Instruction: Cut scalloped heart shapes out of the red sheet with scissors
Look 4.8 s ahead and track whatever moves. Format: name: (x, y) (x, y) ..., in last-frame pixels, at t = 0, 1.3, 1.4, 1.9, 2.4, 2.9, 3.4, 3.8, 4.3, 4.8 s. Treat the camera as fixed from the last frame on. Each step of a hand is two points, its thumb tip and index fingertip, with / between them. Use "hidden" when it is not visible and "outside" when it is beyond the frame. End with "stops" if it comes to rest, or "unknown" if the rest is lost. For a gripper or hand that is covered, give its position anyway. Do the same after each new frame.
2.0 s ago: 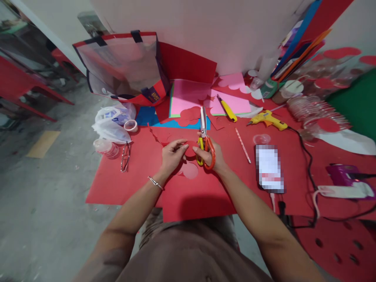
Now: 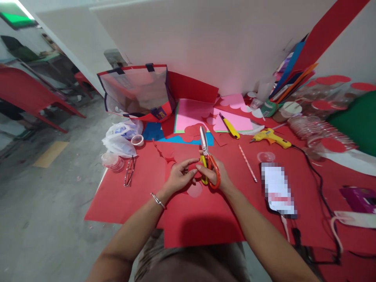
left hand: (199, 170)/(198, 160) (198, 170)/(197, 163) (201, 173)/(201, 163) (199, 170)/(198, 162) (198, 169)/(196, 161) (199, 169)/(196, 162) (196, 166)/(193, 159) (195, 166)/(194, 163) (198, 169)/(197, 161) (193, 164)/(193, 161)

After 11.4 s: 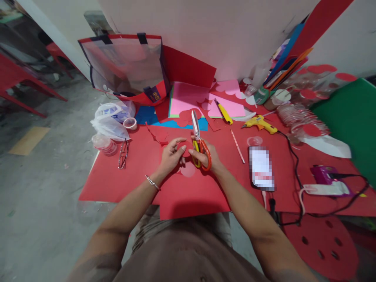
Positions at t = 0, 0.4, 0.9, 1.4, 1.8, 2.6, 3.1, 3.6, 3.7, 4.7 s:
left hand: (188, 147)/(186, 141) (188, 146)/(186, 140) (190, 149)/(189, 144) (190, 148)/(189, 144) (192, 151)/(192, 146) (190, 149)/(187, 146) (193, 153)/(192, 147) stops

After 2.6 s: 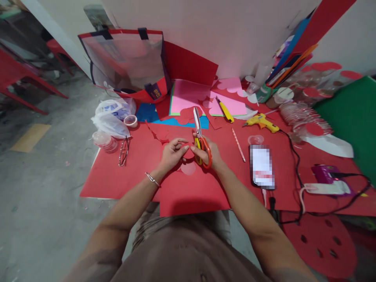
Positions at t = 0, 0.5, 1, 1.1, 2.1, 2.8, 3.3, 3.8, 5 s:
scissors with red and yellow handles: (200, 138) (199, 138) (200, 137) (201, 137) (200, 138) (200, 138) (199, 137) (209, 148) (210, 158)
left hand: (191, 147)/(188, 143) (193, 150)/(192, 145) (194, 151)/(192, 144) (194, 150)/(191, 144) (194, 151)/(192, 145) (193, 151)/(192, 145) (192, 150)/(191, 145) (191, 150)/(188, 144) (188, 154)/(192, 152)
right hand: (191, 147)/(192, 135) (191, 147)/(192, 136) (191, 146)/(193, 134) (191, 146)/(193, 134) (191, 147)/(193, 135) (191, 147)/(192, 135) (192, 147)/(193, 136) (202, 164)/(206, 144) (205, 172)/(206, 153)

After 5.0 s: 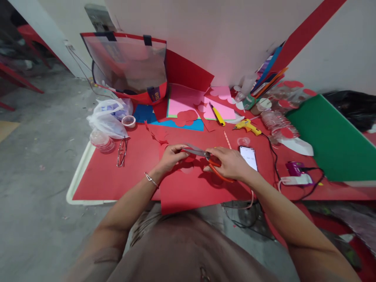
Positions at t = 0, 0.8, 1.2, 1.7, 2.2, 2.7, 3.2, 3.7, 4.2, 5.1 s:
scissors with red and yellow handles: (208, 157) (208, 159) (208, 160) (208, 160) (209, 161) (209, 161) (209, 161) (205, 146) (199, 139) (190, 142)
left hand: (189, 154)/(193, 152) (191, 154)/(192, 154) (191, 154)/(192, 155) (191, 155)/(193, 155) (191, 155)/(193, 155) (192, 155)/(193, 155) (193, 156)/(193, 156) (192, 152)/(192, 146) (189, 146)/(185, 141) (188, 146)/(186, 143)
right hand: (204, 169)/(205, 153) (203, 171)/(203, 158) (204, 171)/(203, 159) (204, 172)/(204, 159) (205, 172)/(205, 159) (205, 172)/(205, 160) (206, 173)/(206, 161) (199, 155)/(201, 145) (190, 149)/(192, 138) (184, 153)/(188, 140)

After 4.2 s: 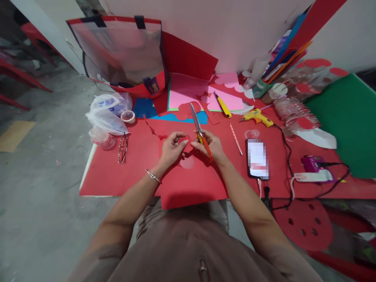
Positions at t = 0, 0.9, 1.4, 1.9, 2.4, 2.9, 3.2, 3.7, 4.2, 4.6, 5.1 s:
scissors with red and yellow handles: (200, 133) (191, 137) (200, 133) (197, 133) stops
left hand: (189, 141)/(185, 137) (189, 141)/(188, 138) (191, 141)/(188, 134) (194, 142)/(191, 136) (194, 144)/(192, 137) (194, 145)/(193, 138) (193, 142)/(191, 138) (194, 146)/(193, 139) (193, 142)/(190, 139) (193, 145)/(194, 142) (190, 143)/(191, 140)

